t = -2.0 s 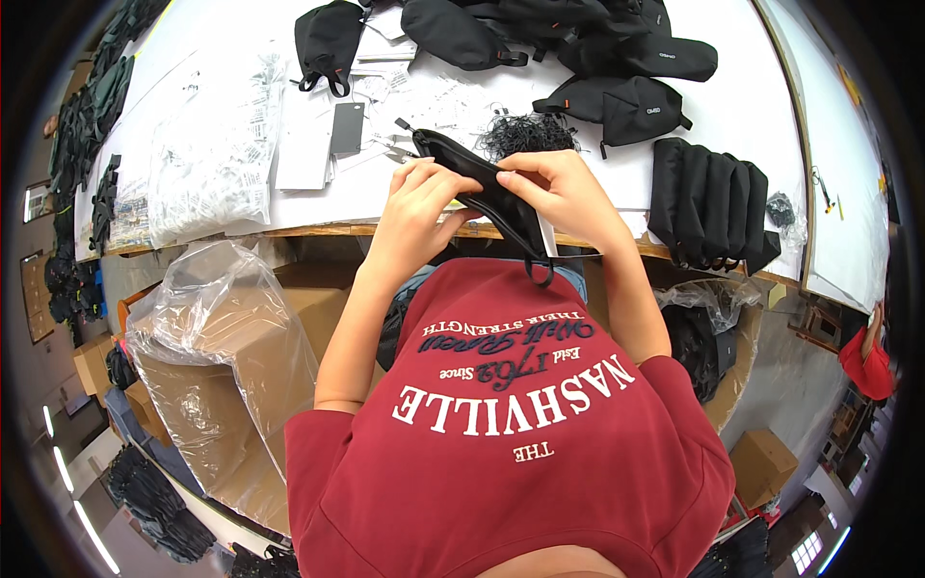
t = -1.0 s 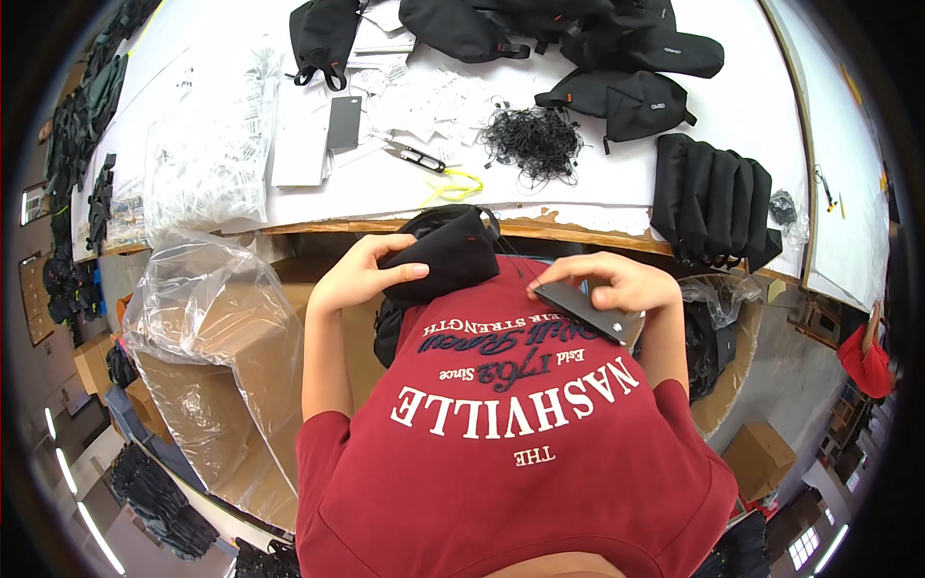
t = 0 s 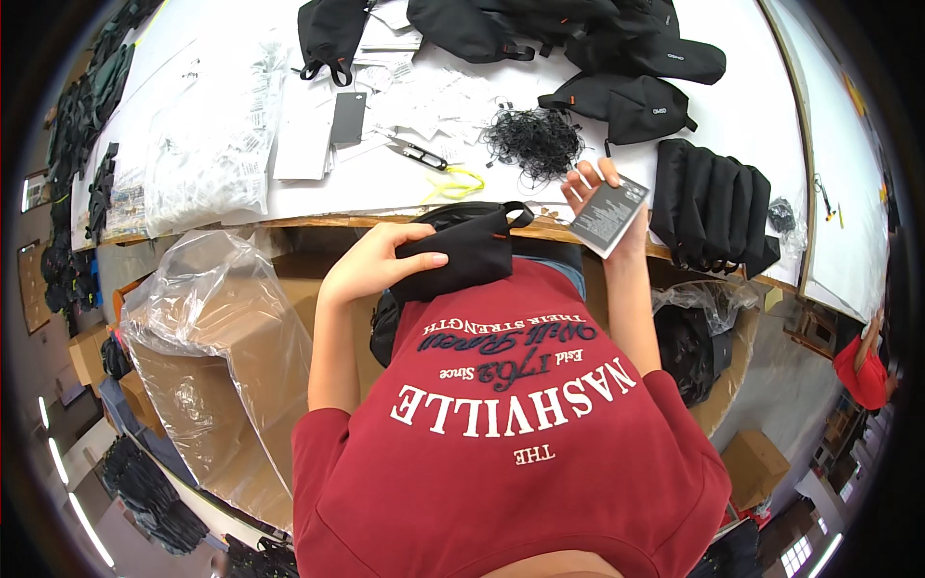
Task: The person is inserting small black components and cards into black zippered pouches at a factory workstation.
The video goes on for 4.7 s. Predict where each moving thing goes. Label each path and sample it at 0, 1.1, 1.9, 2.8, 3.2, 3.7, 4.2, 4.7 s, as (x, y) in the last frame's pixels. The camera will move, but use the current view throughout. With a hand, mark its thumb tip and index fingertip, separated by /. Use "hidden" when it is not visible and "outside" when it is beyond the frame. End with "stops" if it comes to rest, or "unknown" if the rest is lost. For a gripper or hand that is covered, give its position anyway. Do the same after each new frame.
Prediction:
black zippered pouch: (460, 253) (496, 241) (520, 244) (526, 181) (496, 181) (492, 197) (491, 203) (493, 195)
dark gray and white tag card: (608, 215) (529, 148) hidden hidden hidden hidden hidden hidden
left hand: (444, 261)/(435, 247) (474, 259)/(468, 241) (502, 241)/(504, 228) (541, 185)/(579, 176) (724, 455)/(742, 408) (700, 559)/(737, 520) outside/(730, 570) unknown
right hand: (617, 172)/(615, 185) (536, 145)/(550, 169) (521, 248)/(543, 238) (534, 209)/(552, 196) (531, 209)/(548, 205) (524, 225)/(541, 219) (523, 232)/(540, 224) (526, 224)/(542, 215)

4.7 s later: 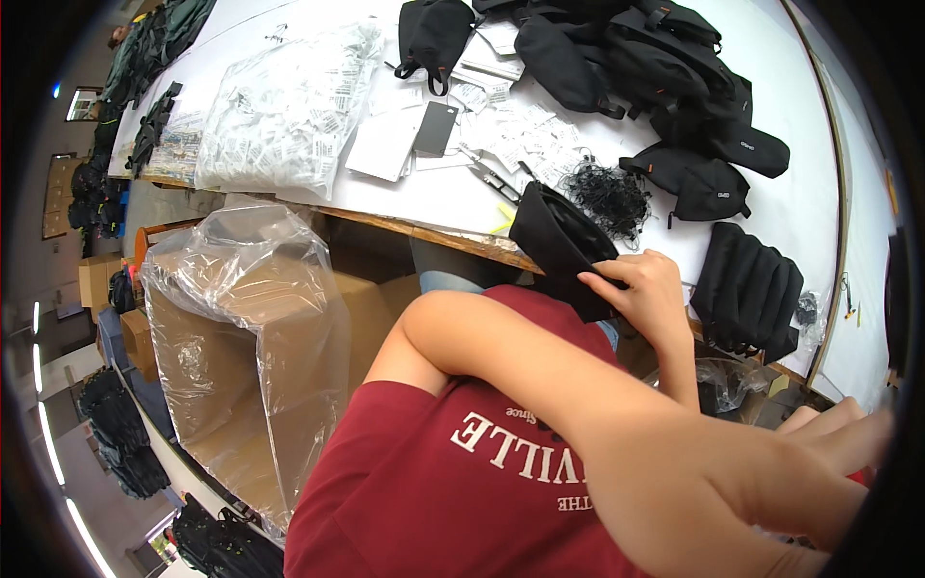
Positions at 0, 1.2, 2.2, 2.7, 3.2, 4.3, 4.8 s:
black zippered pouch: (561, 246) (485, 186) (522, 198) (497, 187) (492, 187) (559, 246) (554, 264)
right hand: (586, 279)/(601, 274) (543, 245)/(555, 240) (568, 246)/(580, 207) (583, 250)/(590, 251) (584, 258)/(595, 244) (612, 196)/(623, 187) (612, 214)/(618, 209)

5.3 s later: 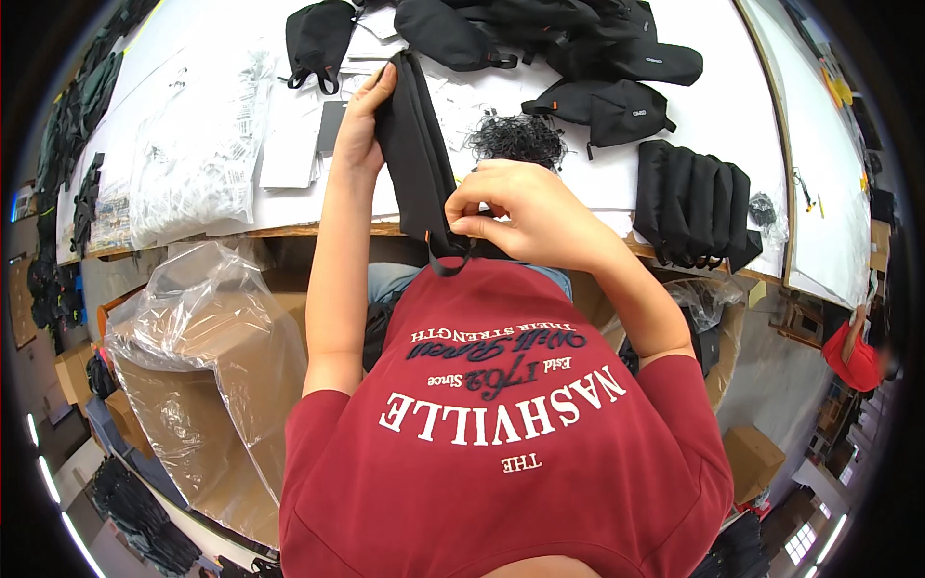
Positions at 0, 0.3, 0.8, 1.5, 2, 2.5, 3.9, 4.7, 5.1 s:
black zippered pouch: (418, 152) (415, 154) (444, 183) (412, 145) (418, 161) (461, 156) (787, 202) (753, 222) (757, 215)
left hand: (389, 73)/(407, 70) (388, 66)/(403, 63) (444, 89)/(460, 90) (345, 83)/(358, 81) (348, 92)/(364, 93) (408, 196)/(369, 110) (425, 188)/(416, 156) (465, 153)/(457, 143) (462, 149)/(451, 145)
right hand: (465, 223)/(464, 215) (459, 222)/(460, 214) (479, 149)/(483, 141) (493, 178)/(485, 175) (484, 201)/(483, 194) (525, 159)/(494, 158) (780, 239)/(795, 233) (754, 237)/(764, 225) (670, 181)/(667, 168)

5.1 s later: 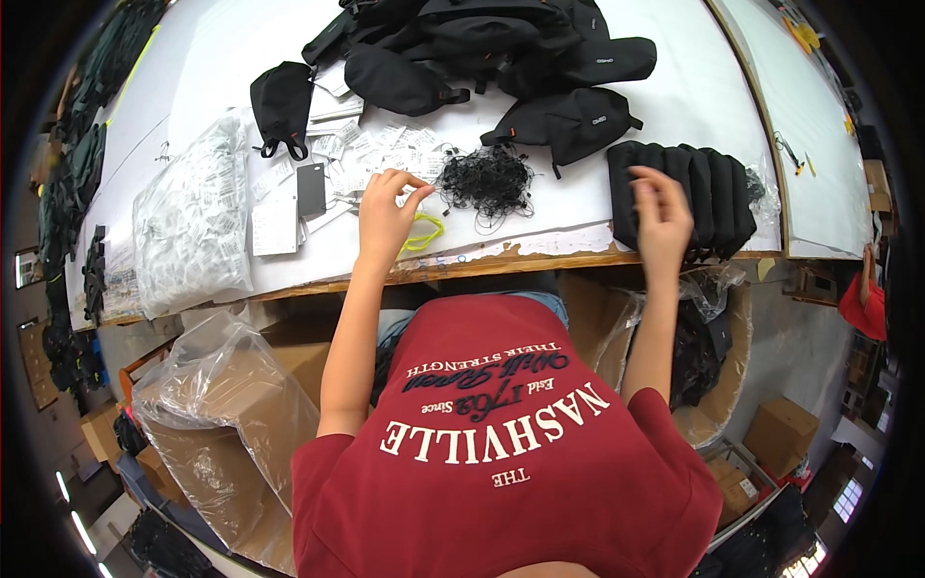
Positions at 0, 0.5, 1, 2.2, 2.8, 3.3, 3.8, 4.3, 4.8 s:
dark gray and white tag card: hidden hidden hidden (282, 213) (385, 245) (410, 248) (446, 285) (523, 232) (554, 231)
thin black tag string: hidden (444, 208) (509, 156) (476, 221) (428, 226) (429, 225) (457, 248) (524, 202) (554, 199)
left hand: (431, 192)/(421, 190) (440, 228)/(432, 225) (439, 242)/(433, 239) (304, 217)/(253, 206) (388, 235)/(382, 215) (420, 250)/(418, 231) (449, 249)/(450, 249) (515, 197)/(510, 197) (502, 147)/(491, 132)
right hand: (640, 185)/(635, 172) (453, 192)/(443, 198) (521, 157)/(508, 165) (476, 229)/(484, 233) (440, 240)/(445, 238) (437, 236)/(444, 233) (467, 253)/(471, 249) (535, 206)/(526, 222) (558, 203)/(549, 207)

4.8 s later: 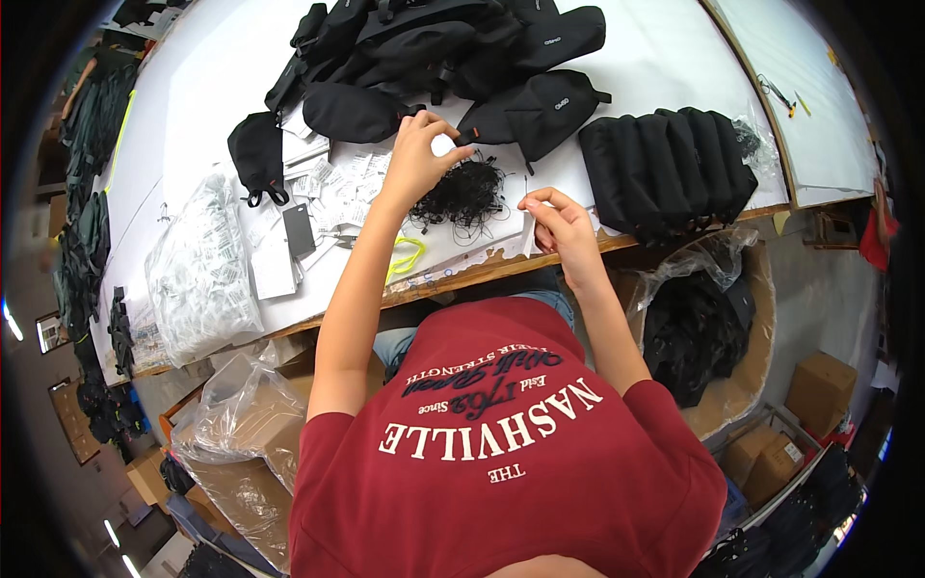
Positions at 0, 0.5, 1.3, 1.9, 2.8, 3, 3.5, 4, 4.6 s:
black zippered pouch: (494, 120) (495, 172) (480, 172) (478, 176) (499, 207) (474, 235) (453, 257) (440, 259) (427, 331)
dark gray and white tag card: (529, 231) hidden hidden (481, 259) hidden hidden hidden hidden hidden
thin black tag string: (523, 198) (506, 207) (469, 226) (464, 237) hidden hidden hidden hidden hidden
left hand: (467, 153)/(453, 141) (476, 218)/(485, 205) (452, 230)/(451, 225) (459, 247)/(454, 249) (471, 262)/(475, 229) (442, 270)/(453, 247) (432, 284)/(437, 269) (421, 287)/(426, 273) (410, 354)/(418, 334)
right hand: (528, 202)/(519, 207) (490, 229)/(489, 220) (487, 218)/(478, 202) (475, 240)/(473, 222) (520, 222)/(529, 220) (495, 248)/(503, 242) (473, 267)/(479, 258) (464, 266)/(471, 256) (390, 303)/(391, 292)

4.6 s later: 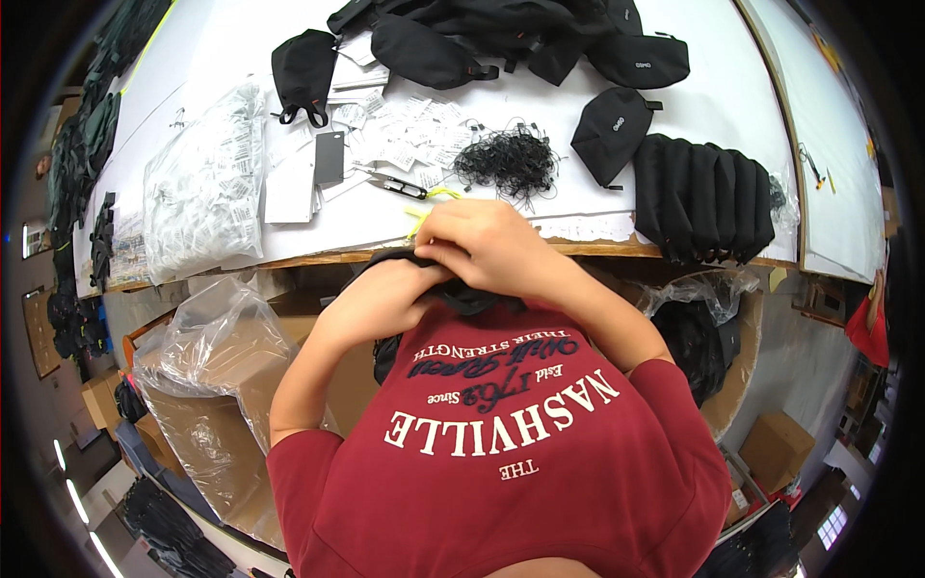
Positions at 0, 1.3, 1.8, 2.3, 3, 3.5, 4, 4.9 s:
black zippered pouch: (448, 289) (445, 299) (443, 299) (445, 295) (467, 284) (451, 265) (420, 185) (360, 195)
dark gray and white tag card: hidden (514, 149) (464, 148) (467, 141) hidden hidden hidden hidden
left hand: (431, 308)/(444, 289) (427, 308)/(423, 305) (418, 311)/(414, 305) (418, 309)/(414, 303) (447, 288)/(449, 277) (403, 157)/(384, 151) (384, 199)/(361, 166) (332, 217)/(379, 177)
right hand: (431, 248)/(435, 236) (529, 142)/(508, 149) (475, 144)/(469, 172) (479, 144)/(466, 164) (473, 278)/(489, 264) (494, 274)/(503, 262) (472, 223)/(472, 207) (411, 239)/(402, 204)

